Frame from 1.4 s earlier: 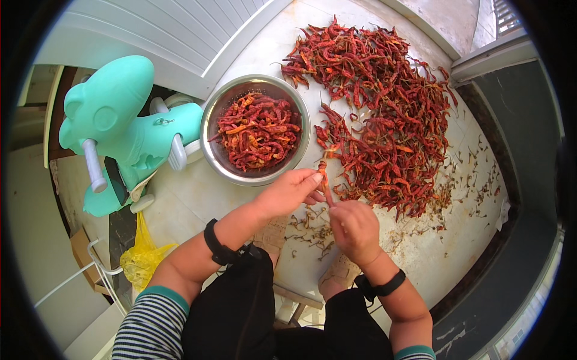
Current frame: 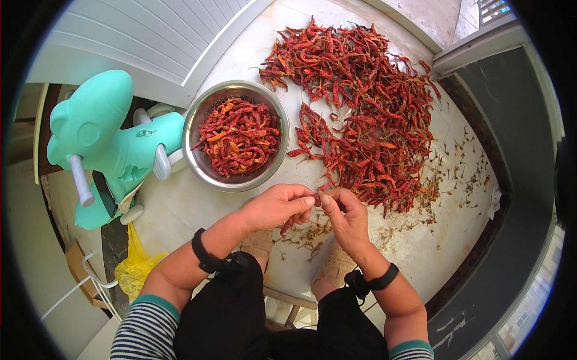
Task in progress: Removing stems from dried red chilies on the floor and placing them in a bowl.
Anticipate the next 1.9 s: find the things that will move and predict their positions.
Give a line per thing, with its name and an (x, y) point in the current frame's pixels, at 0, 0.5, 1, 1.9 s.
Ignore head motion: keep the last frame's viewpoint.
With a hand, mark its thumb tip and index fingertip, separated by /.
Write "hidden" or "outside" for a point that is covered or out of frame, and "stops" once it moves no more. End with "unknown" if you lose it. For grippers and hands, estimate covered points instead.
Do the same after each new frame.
right hand: (321, 203)/(322, 198) (332, 195)/(325, 189) (336, 189)/(334, 201) (339, 191)/(329, 199)

